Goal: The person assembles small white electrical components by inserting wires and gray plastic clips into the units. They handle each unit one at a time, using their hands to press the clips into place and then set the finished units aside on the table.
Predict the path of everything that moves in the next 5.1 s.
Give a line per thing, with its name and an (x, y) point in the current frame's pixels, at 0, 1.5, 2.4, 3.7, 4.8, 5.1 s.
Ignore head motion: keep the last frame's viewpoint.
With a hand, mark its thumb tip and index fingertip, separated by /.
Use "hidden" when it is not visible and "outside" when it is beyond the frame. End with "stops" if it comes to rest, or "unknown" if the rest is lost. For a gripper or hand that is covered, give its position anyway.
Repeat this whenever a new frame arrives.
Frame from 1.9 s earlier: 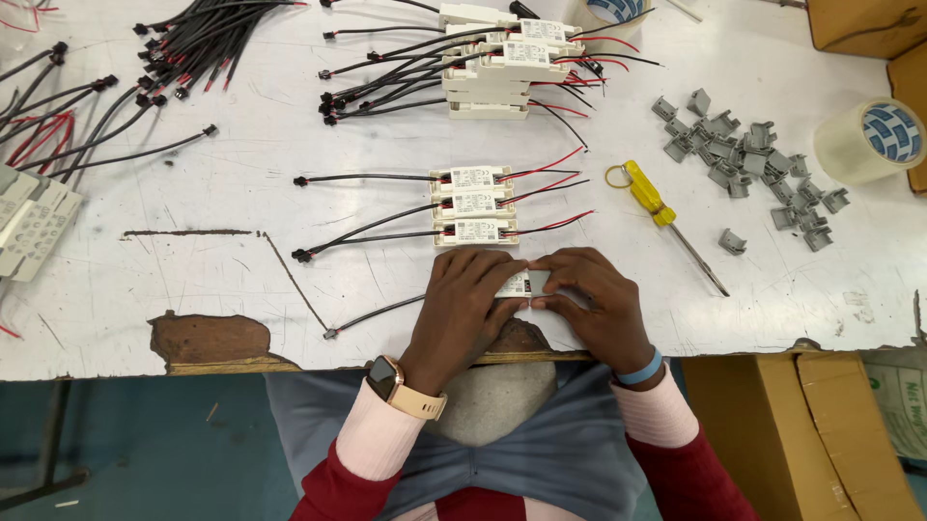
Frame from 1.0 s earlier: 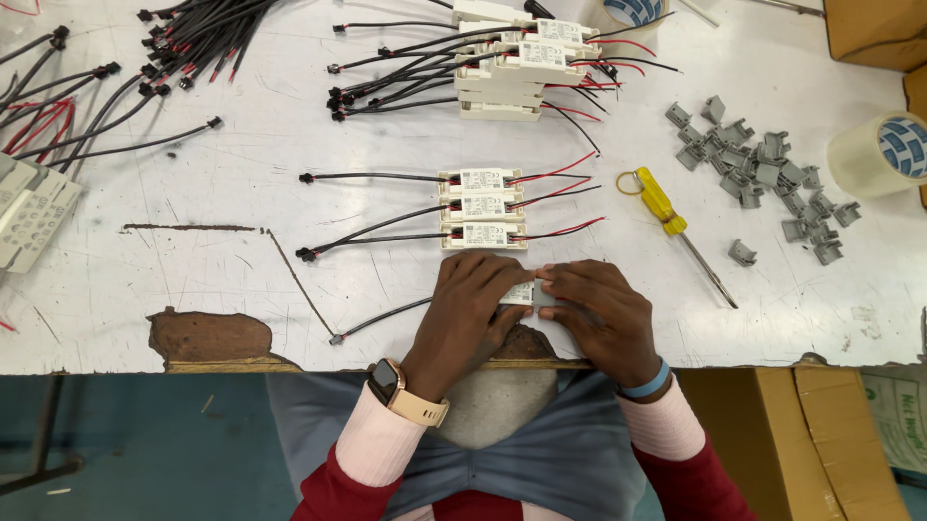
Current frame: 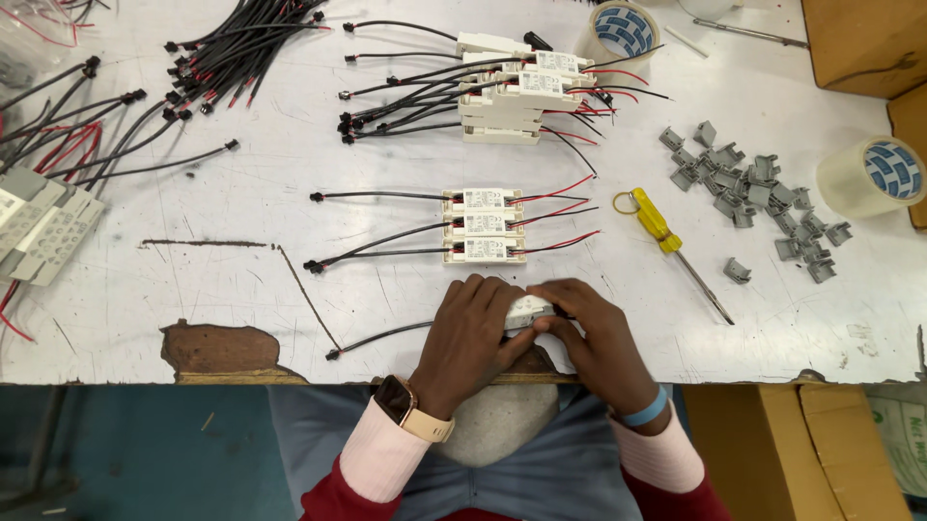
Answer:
white wired driver unit: (519, 311) (502, 315) (508, 309) (541, 341) (510, 307) (512, 308)
gray plastic clip: (542, 311) (526, 311) (535, 303) (528, 358) hidden hidden
gray plastic clip: (737, 271) (737, 271) (737, 271) (746, 273) (571, 309) (567, 305)
left hand: (536, 327)/(520, 293) (538, 339)/(507, 295) (536, 337)/(513, 295) (574, 322)/(579, 321) (528, 328)/(527, 286) (529, 333)/(527, 291)
right hand: (541, 320)/(533, 288) (539, 333)/(527, 289) (537, 309)/(530, 289) (721, 261)/(734, 258) (568, 328)/(562, 285) (561, 322)/(564, 288)

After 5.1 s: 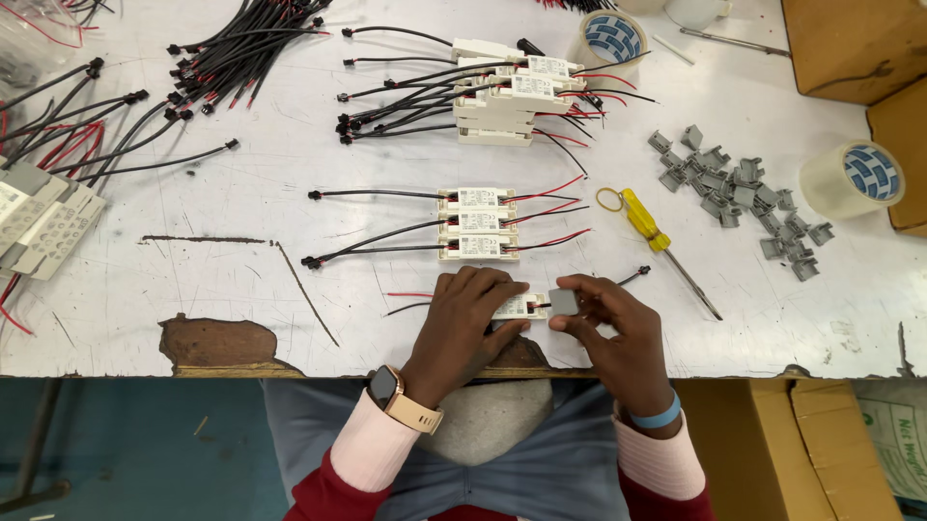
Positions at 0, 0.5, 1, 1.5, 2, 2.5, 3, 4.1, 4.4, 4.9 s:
gray plastic clip: (563, 301) (537, 306) (537, 305) (537, 305) (538, 306) (536, 306) (539, 315) (534, 326) (534, 329) (536, 308)
left hand: (526, 329)/(525, 288) (521, 330)/(525, 290) (519, 332)/(530, 281) (529, 324)/(528, 286) (528, 326)/(526, 290) (526, 328)/(523, 286) (527, 335)/(520, 292) (520, 342)/(514, 305) (518, 345)/(517, 307) (529, 322)/(517, 284)
right hand: (557, 318)/(560, 285) (525, 331)/(539, 290) (522, 335)/(539, 290) (533, 330)/(535, 291) (530, 334)/(533, 296) (537, 329)/(537, 290) (538, 331)/(540, 288) (533, 322)/(534, 301) (533, 324)/(536, 308) (552, 329)/(593, 298)

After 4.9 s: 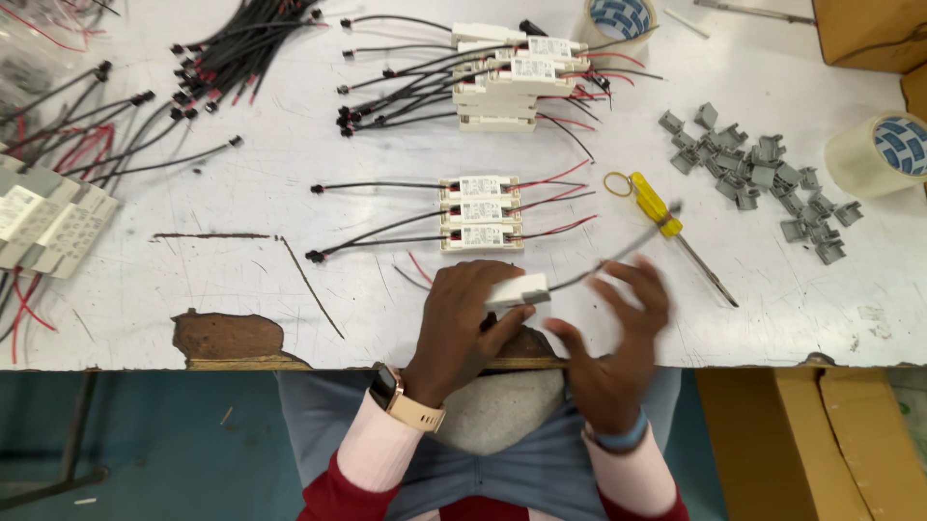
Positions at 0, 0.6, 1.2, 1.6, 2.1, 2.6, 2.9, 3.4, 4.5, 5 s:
white wired driver unit: (511, 292) (511, 335) (66, 251) (23, 246) (90, 249) stops
white wired driver unit: (481, 237) (481, 237) (481, 237) (481, 237) (476, 240) (486, 269) (489, 279) (485, 281) (486, 296) (492, 293)
white wired driver unit: (481, 211) (481, 211) (481, 211) (481, 211) (479, 214) (487, 241) stops
white wired driver unit: (479, 187) (479, 187) (479, 187) (479, 187) (471, 195) (484, 220) stops
gray plastic clip: (536, 295) (542, 333) (105, 213) (110, 217) (116, 222) stops
gray plastic clip: hidden hidden hidden hidden hidden hidden (759, 212) (524, 279) (514, 291) (515, 298)
left hand: (529, 309)/(516, 271) (560, 365)/(521, 315) (134, 231)/(71, 209) (115, 226)/(47, 186) (489, 261)/(481, 185) (497, 285)/(502, 257) (505, 299)/(505, 274) (505, 308)/(500, 267) (504, 315)/(497, 271) (508, 316)/(499, 269)
right hand: (551, 315)/(591, 284) (542, 341)/(548, 310) (539, 265)/(536, 261) (522, 279)/(523, 269) (514, 289)/(514, 280) (707, 199)/(728, 191) (735, 205)/(755, 195) (522, 297)/(532, 275) (513, 314)/(517, 289) (512, 308)/(510, 271)

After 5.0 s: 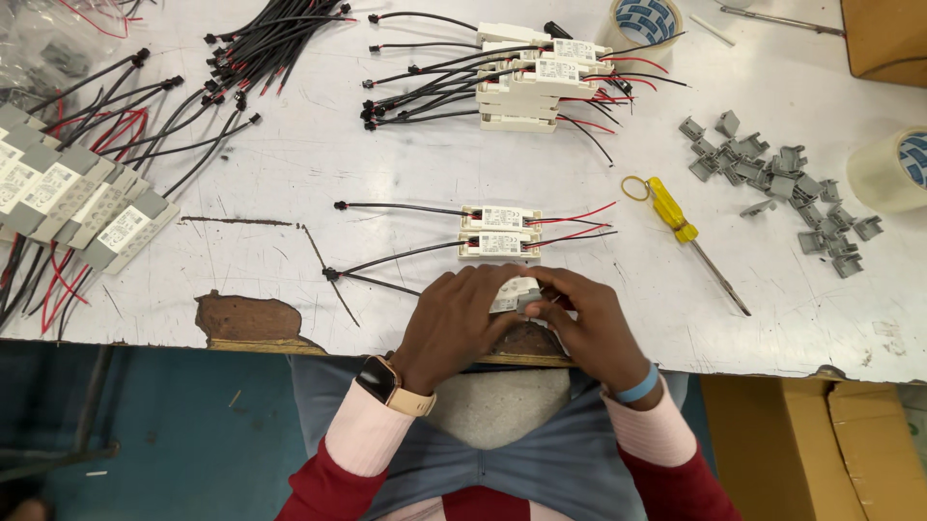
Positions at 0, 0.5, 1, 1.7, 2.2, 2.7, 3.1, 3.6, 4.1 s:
white wired driver unit: (507, 294) (510, 306) (509, 308) (509, 303) (507, 313) (501, 293) (476, 298) (463, 268) (502, 282)
gray plastic clip: (530, 300) (529, 307) (530, 311) (530, 305) (531, 315) (530, 331) hidden hidden hidden
gray plastic clip: hidden hidden hidden hidden hidden hidden hidden (724, 265) (588, 280)
left hand: (522, 318)/(515, 270) (534, 324)/(506, 294) (511, 333)/(520, 270) (536, 338)/(515, 286) (523, 333)/(510, 303) (528, 306)/(522, 275) (516, 308)/(488, 292) (500, 278)/(478, 271) (510, 255)/(511, 273)
right hand: (526, 310)/(525, 273) (530, 311)/(526, 285) (527, 325)/(525, 279) (534, 312)/(522, 283) (537, 316)/(526, 295) (558, 337)/(547, 304) (742, 188)/(765, 167) (694, 257)/(706, 245) (579, 284)/(575, 262)

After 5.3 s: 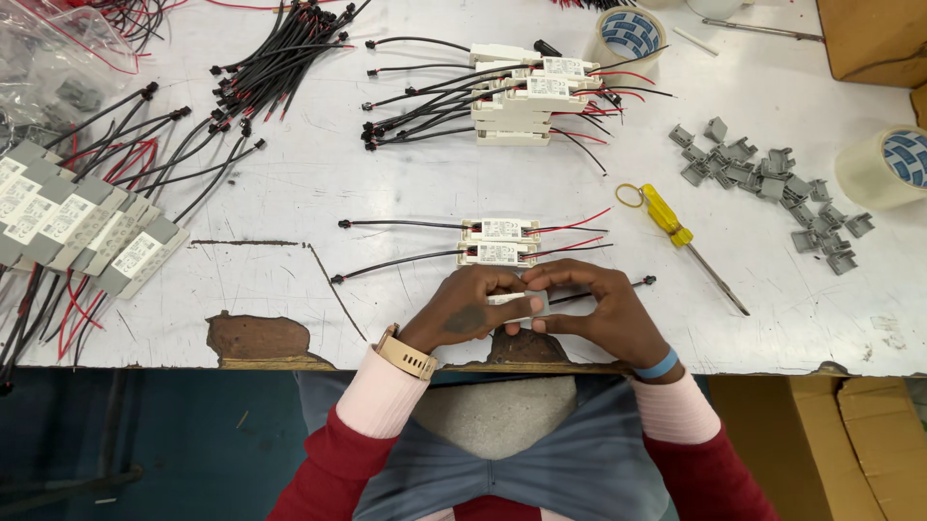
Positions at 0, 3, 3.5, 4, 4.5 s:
white wired driver unit: (505, 298) (511, 270) (268, 251) (82, 240) (50, 253)
gray plastic clip: (536, 301) hidden (293, 221) (120, 218) (82, 225)
left hand: (541, 298)/(528, 312) (524, 291)/(520, 267) (310, 267)/(268, 227) (126, 237)/(93, 233) (139, 256)/(63, 222)
right hand: (536, 328)/(531, 291) (532, 267)/(529, 249) (552, 282)/(565, 256) (538, 297)/(545, 270) (527, 311)/(529, 287)

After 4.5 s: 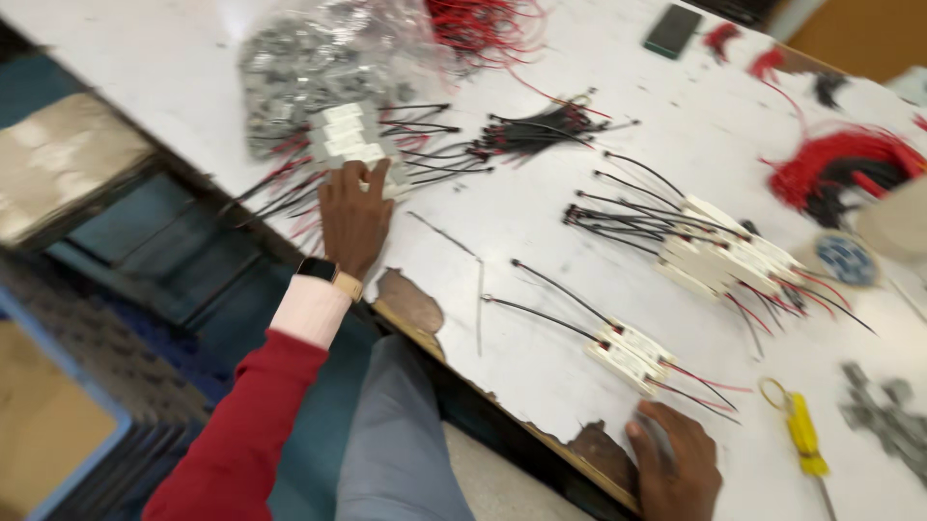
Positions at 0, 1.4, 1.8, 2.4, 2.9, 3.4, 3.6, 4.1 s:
white wired driver unit: (369, 177) (390, 197) stops
white wired driver unit: (624, 365) (649, 387) (616, 398) (629, 401) (628, 401) (640, 421) stops
gray plastic clip: (397, 172) (417, 186) stops
gray plastic clip: (655, 434) hidden (749, 437) (663, 420) (657, 421) (655, 442) stops
left hand: (405, 207)/(393, 165) (641, 402)/(655, 366) (613, 421)/(618, 389) (617, 421)/(627, 388) (624, 435)/(639, 390) (644, 457)/(658, 400) (648, 448)/(658, 408) (637, 434)/(656, 407)

